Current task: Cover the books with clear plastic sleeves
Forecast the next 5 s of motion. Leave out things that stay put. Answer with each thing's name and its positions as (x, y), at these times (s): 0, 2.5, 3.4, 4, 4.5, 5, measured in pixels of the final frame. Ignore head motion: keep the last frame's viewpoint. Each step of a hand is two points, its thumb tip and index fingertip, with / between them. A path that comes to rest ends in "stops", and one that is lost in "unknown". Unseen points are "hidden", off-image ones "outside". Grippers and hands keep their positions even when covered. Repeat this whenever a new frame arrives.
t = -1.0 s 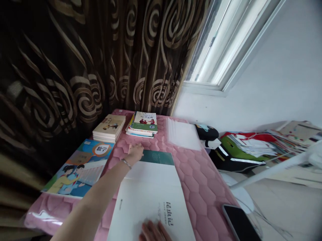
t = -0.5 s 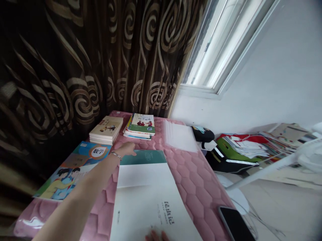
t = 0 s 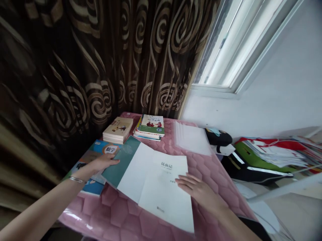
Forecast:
teal paperback book: (150, 179) (168, 183) (159, 181) stops
clear plastic book sleeve: hidden (168, 183) (159, 181) stops
left hand: (122, 162)/(120, 163) (179, 180)/(170, 164) (137, 163)/(139, 156) (155, 164)/(157, 157) (154, 157)/(151, 149) (154, 158)/(151, 149)
right hand: (187, 186)/(175, 187) (185, 167)/(181, 161) (175, 169)/(172, 162) (174, 163)/(171, 157) (174, 163)/(172, 158) (161, 160)/(163, 153)

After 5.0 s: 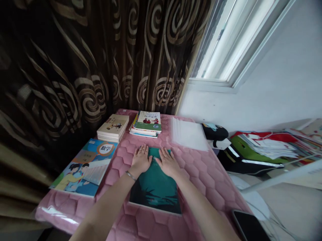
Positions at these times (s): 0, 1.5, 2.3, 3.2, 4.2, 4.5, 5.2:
left hand: (151, 156)/(147, 147) (147, 189)/(147, 173) (150, 165)/(148, 154) (157, 170)/(154, 159) (142, 180)/(141, 166) (143, 180)/(141, 166) (141, 163)/(139, 162)
right hand: (157, 158)/(160, 150) (162, 186)/(165, 173) (161, 186)/(165, 173) (160, 156)/(162, 149) (149, 171)/(151, 161) (158, 184)/(160, 172) (162, 183)/(163, 172)

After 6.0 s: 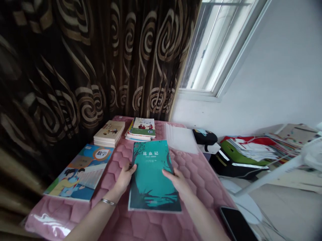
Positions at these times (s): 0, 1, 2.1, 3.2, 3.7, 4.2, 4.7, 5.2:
left hand: (137, 164)/(136, 164) (128, 167)/(128, 162) (133, 159)/(137, 156) (127, 183)/(121, 180) (127, 184)/(121, 186) (126, 185)/(121, 186) (126, 179)/(122, 179) (124, 157)/(125, 158)
right hand: (163, 169)/(161, 165) (154, 194)/(151, 184) (157, 198)/(152, 190) (177, 186)/(178, 184) (179, 192)/(178, 186) (180, 201)/(175, 194) (182, 203)/(175, 196) (182, 200)/(175, 197)

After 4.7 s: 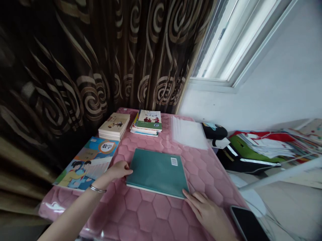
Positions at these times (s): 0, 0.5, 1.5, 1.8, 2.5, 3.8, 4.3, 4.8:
clear plastic book sleeve: (157, 172) (155, 168) (155, 171) (154, 172) (155, 171) (153, 137) (154, 146) (154, 146)
left hand: (131, 173)/(128, 173) (129, 150)/(130, 152) (134, 155)/(133, 154) stops
right hand: (190, 200)/(182, 192) (190, 197)/(182, 193) (185, 198)/(178, 190) (187, 198)/(179, 195) (191, 198)/(178, 193) (174, 140)/(173, 136) (176, 196)/(167, 186) (169, 191)/(157, 181)

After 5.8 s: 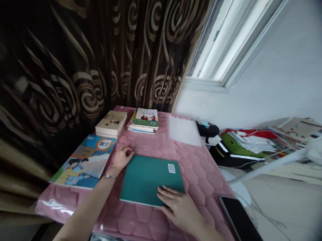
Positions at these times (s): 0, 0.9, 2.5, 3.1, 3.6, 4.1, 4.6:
teal paperback book: (152, 180) (152, 180) (154, 172) (154, 177) (154, 175) (153, 173) (155, 170)
clear plastic book sleeve: (154, 146) (154, 146) hidden (148, 140) (146, 139) (149, 138) (151, 135)
left hand: (131, 152)/(132, 152) (138, 183)/(143, 174) unknown
right hand: (161, 206)/(155, 196) (164, 200)/(158, 195) (143, 159)/(140, 149) (142, 166)/(140, 156) (141, 164)/(140, 154) (164, 151)/(168, 145) unknown

